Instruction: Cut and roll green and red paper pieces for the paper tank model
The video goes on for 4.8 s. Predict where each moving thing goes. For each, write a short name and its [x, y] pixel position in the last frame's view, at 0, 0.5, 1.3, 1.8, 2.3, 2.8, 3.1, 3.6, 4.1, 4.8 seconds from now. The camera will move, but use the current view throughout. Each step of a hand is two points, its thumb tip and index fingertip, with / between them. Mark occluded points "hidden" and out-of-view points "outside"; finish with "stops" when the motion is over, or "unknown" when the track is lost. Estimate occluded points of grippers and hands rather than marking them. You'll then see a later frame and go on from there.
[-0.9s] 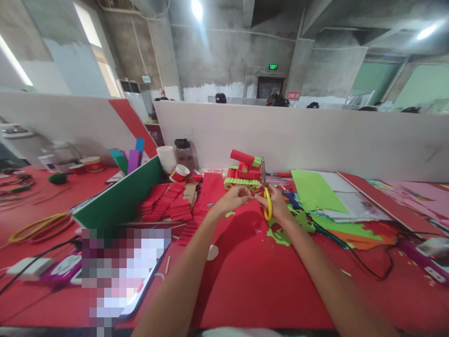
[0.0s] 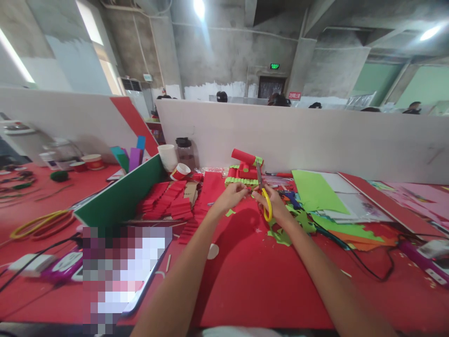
yellow-handled scissors: [264, 193] [256, 199] stops
small green paper piece: [250, 191] [240, 183] stops
left hand: [250, 190]/[248, 195] [242, 183]/[240, 186] stops
right hand: [254, 194]/[254, 190] [248, 203]/[249, 202] [249, 202]/[251, 205] [250, 202]/[248, 203] [250, 199]/[248, 197] [249, 202]/[249, 203] stops

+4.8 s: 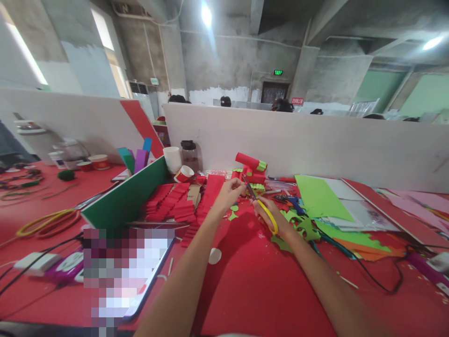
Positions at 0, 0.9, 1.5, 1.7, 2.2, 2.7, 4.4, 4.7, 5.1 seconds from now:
yellow-handled scissors: [260, 202] [266, 196] [268, 195] [269, 195] [269, 195] [270, 195] hidden [260, 203] [259, 202]
small green paper piece: [246, 188] [252, 200] [255, 199] [256, 198] [256, 198] [257, 198] [244, 185] stops
left hand: [248, 186]/[243, 190] [257, 204]/[253, 208] [254, 201]/[254, 204] [254, 201]/[254, 203] [256, 200]/[254, 203] [258, 200]/[256, 203] [249, 184]/[244, 187] stops
right hand: [251, 205]/[250, 208] [256, 201]/[258, 194] [257, 203]/[259, 196] [258, 201]/[261, 194] stops

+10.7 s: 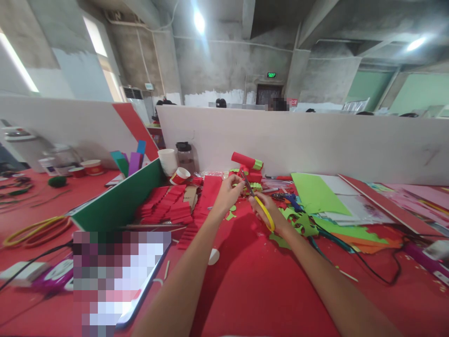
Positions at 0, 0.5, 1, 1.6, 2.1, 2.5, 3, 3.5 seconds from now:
yellow-handled scissors: [257, 199] [264, 194] [264, 193] [264, 193] [263, 194] [268, 191] stops
small green paper piece: [243, 183] [249, 190] [252, 198] [251, 198] [252, 197] stops
left hand: [245, 183]/[243, 185] [251, 190]/[248, 193] [254, 201]/[250, 206] [253, 202]/[251, 205] [253, 199]/[251, 204] stops
right hand: [250, 198]/[249, 204] [255, 194]/[255, 195] [253, 199]/[256, 192] [254, 199]/[255, 192] [254, 200]/[254, 191] [258, 197]/[260, 189] stops

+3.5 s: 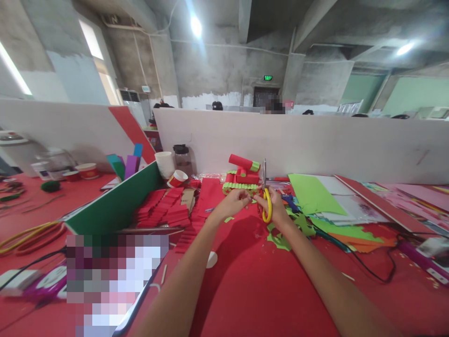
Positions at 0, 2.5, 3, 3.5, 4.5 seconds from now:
yellow-handled scissors: [266, 192] [253, 201] [253, 201] [253, 201] hidden
small green paper piece: [252, 197] [242, 185] stops
left hand: [252, 199]/[250, 203] [242, 185]/[241, 188] stops
right hand: [255, 197]/[257, 189] [248, 201]/[246, 206] unknown

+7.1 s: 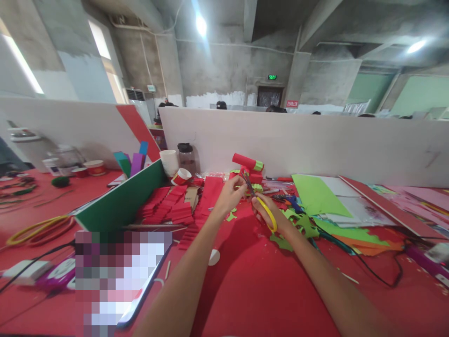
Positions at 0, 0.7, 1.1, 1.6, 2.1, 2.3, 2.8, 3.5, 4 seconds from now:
yellow-handled scissors: hidden [256, 215] [252, 230] stops
small green paper piece: [246, 185] [243, 183] [250, 195] [255, 197] stops
left hand: [248, 187]/[245, 188] [246, 185]/[243, 188] [251, 200]/[249, 203] [257, 203]/[252, 206] [253, 202]/[252, 206] [254, 205]/[252, 207] [251, 207]/[251, 209] [252, 203]/[251, 206] [251, 203]/[250, 207]

